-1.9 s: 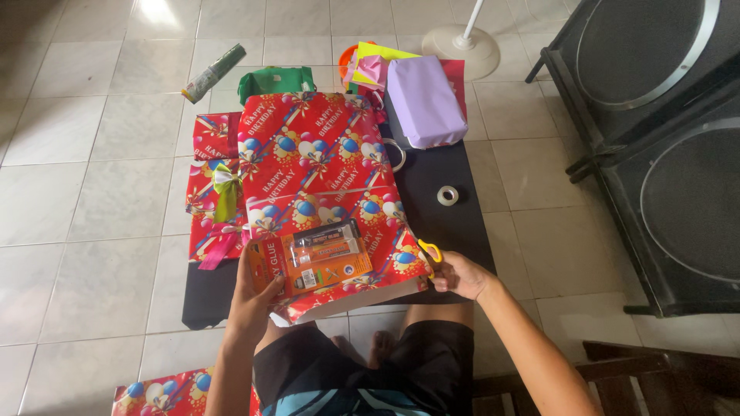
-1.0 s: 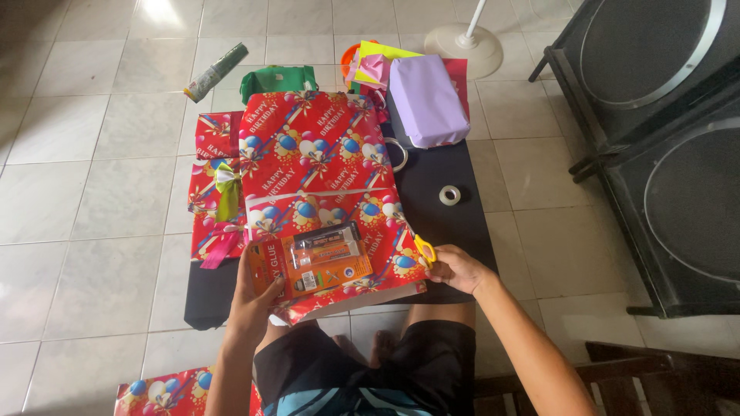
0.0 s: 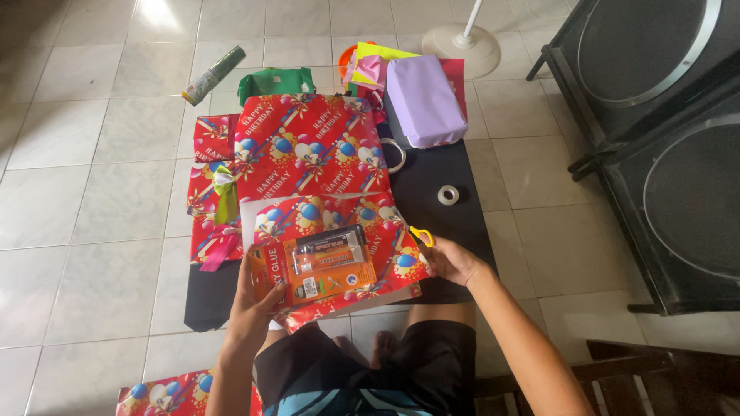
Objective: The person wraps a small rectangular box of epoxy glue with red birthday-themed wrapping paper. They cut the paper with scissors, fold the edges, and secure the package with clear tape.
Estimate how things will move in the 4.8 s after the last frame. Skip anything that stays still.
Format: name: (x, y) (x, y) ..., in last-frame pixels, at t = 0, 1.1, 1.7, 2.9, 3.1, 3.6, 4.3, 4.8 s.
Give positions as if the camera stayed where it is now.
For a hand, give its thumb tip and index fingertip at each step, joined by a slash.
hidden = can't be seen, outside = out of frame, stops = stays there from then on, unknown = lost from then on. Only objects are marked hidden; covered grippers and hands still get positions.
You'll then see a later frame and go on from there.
yellow-handled scissors: (419, 236) (416, 235) (416, 232) (414, 235) (418, 244) (442, 237) (439, 236) (446, 251)
orange epoxy glue pack: (316, 265) (314, 265) (315, 270) (310, 272) (295, 270) (304, 268) (317, 268) (318, 248)
small cut piece of red birthday paper: (341, 257) (339, 258) (343, 261) (339, 265) (328, 261) (332, 269) (332, 265) (346, 243)
left hand: (283, 287)/(256, 246) (279, 287)/(251, 249) (280, 290)/(253, 253) (275, 292)/(243, 251) (259, 298)/(220, 253) (278, 288)/(247, 247) (286, 283)/(284, 257) (278, 254)/(269, 234)
right hand: (425, 234)/(416, 251) (421, 235)/(408, 246) (423, 231)/(406, 237) (417, 239)/(406, 245) (418, 250)/(423, 261) (447, 254)/(461, 250) (447, 243)/(444, 239) (401, 239)/(399, 226)

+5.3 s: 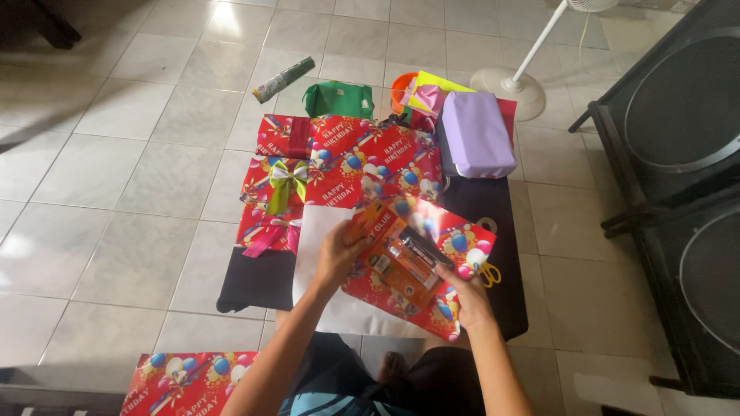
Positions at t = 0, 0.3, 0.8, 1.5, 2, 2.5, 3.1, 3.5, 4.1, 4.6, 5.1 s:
orange epoxy glue pack: (400, 259) (430, 258) (439, 261) (578, 323) (601, 327) (498, 246) (420, 254) (419, 251) (439, 260) (525, 261) (506, 272)
small cut piece of red birthday paper: (416, 266) (436, 264) (443, 272) (573, 314) (598, 318) (495, 253) (417, 261) (415, 262) (404, 260) (405, 261) (403, 268)
large sheet of red birthday paper: (364, 196) (360, 214) (347, 226) (316, 273) (292, 302) (205, 411) stops
left hand: (371, 236)/(362, 226) (328, 205)/(303, 207) (316, 198)/(306, 178) (284, 215)/(294, 205) (246, 262)/(253, 249) (297, 276)/(299, 258) (368, 287)/(364, 260) (370, 288)/(362, 263) (364, 287)/(359, 261) (438, 327)/(448, 271) (429, 315)/(430, 290)
right hand: (439, 268)/(441, 255) (473, 279)/(471, 262) (483, 287)/(477, 274) (573, 334)/(566, 319) (593, 349)/(586, 334) (512, 291)/(502, 275) (424, 325)/(410, 322) (401, 267)/(435, 242) (444, 259)/(456, 239) (533, 276)/(524, 256) (517, 286)/(510, 270)

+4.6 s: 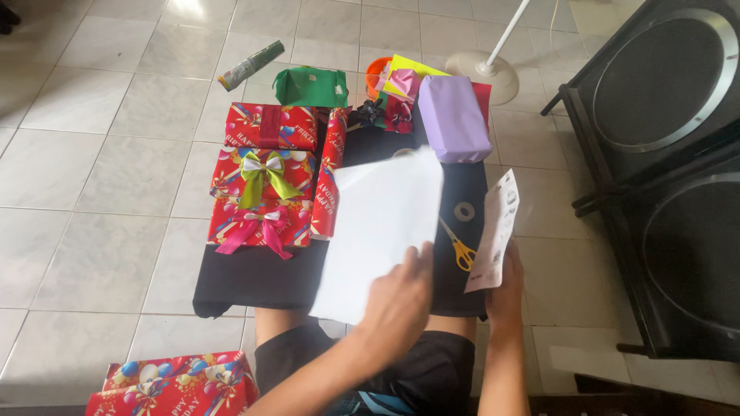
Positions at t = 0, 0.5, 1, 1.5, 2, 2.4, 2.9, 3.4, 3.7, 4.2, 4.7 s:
orange epoxy glue pack: (495, 233) (478, 245) (405, 241) (399, 243) (399, 241) (393, 243) (397, 238) (397, 239) (386, 241) stops
small cut piece of red birthday paper: (379, 237) (379, 248) (397, 245) (397, 244) (402, 243) (405, 244) (400, 244) stops
left hand: (412, 298)/(419, 243) (405, 291)/(406, 266) (360, 272)/(358, 249) (358, 274)/(340, 254) (354, 266)/(348, 239) (362, 265)/(362, 234) (397, 281)/(382, 245) (400, 285)/(377, 243) (368, 280)/(348, 237) (351, 276)/(339, 237) (358, 270)/(352, 236)
right hand: (503, 246)/(495, 229) (488, 257)/(481, 243) (403, 249)/(421, 225) (388, 254)/(409, 227) (391, 250)/(410, 224) (388, 252)/(405, 224) (390, 251)/(408, 226) (395, 251)/(404, 227) (396, 250)/(406, 228) (396, 247)/(407, 229) (395, 247)/(399, 228)

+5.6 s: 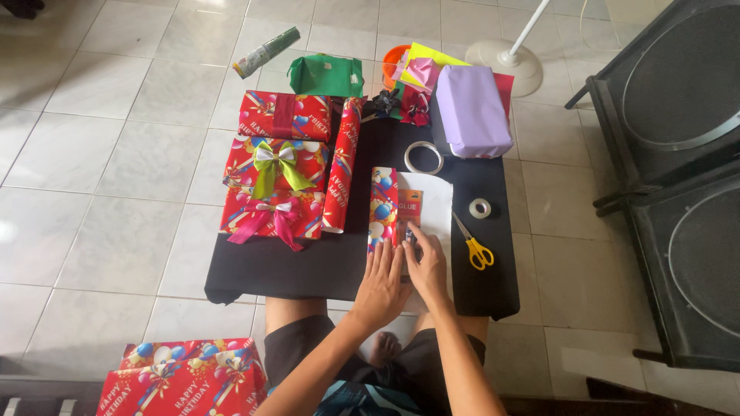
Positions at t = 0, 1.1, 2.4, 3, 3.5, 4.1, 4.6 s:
small cut piece of red birthday paper: (410, 239) (409, 241) (411, 242) (396, 238) stops
left hand: (407, 285)/(396, 246) (406, 308)/(395, 270) (394, 275)/(399, 247) (392, 276)/(394, 240) (394, 265)/(401, 241) (396, 273)/(400, 246) (394, 271)/(401, 242)
right hand: (405, 243)/(411, 223) (390, 221)/(383, 211) (443, 253)/(461, 241) (410, 242)/(413, 230) (408, 245)/(404, 229) (404, 209)/(405, 192) (400, 200)/(402, 178)

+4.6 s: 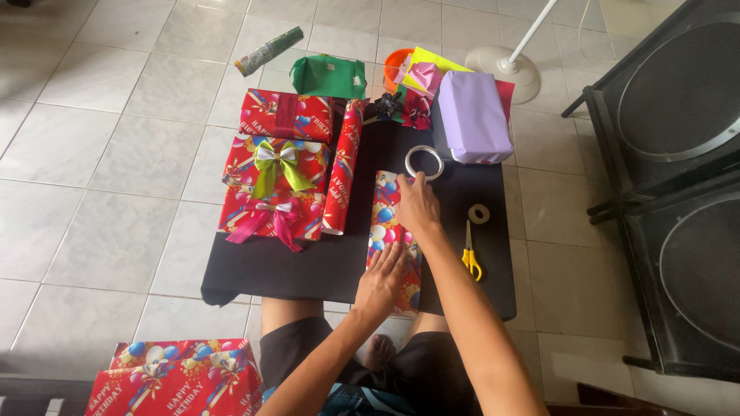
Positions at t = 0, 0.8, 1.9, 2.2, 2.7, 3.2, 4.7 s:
left hand: (395, 274)/(403, 244) (393, 273)/(400, 247) (395, 283)/(400, 249) (398, 278)/(401, 245) (394, 269)/(399, 247) (393, 269)/(397, 253) (392, 261)/(392, 229)
right hand: (402, 203)/(405, 180) (400, 176)/(398, 163) (394, 232)/(384, 217) (404, 221)/(404, 215) (413, 241)/(424, 232) (413, 246)/(413, 220) (454, 220)/(455, 210)

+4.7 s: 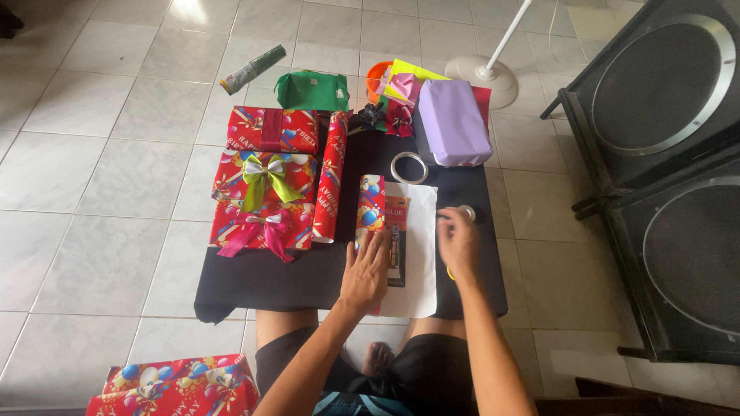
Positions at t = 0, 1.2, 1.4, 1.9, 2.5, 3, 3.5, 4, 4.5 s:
small clear tape roll: (466, 214) (398, 253) (399, 256) (396, 259) (398, 263) stops
left hand: (384, 266)/(382, 234) (385, 257)/(388, 237) (390, 262)/(393, 257) (387, 264)/(391, 250) (390, 265)/(389, 257) (393, 270)/(389, 259) (391, 270)/(388, 261) (390, 270)/(387, 257) (389, 269)/(387, 253)
right hand: (441, 223)/(442, 213) (404, 261)/(396, 250) (404, 264)/(395, 265) (399, 265)/(392, 273) (404, 267)/(393, 270) (403, 265)/(396, 275) (405, 266)/(394, 271) (402, 267)/(395, 277) (403, 270)/(391, 272)

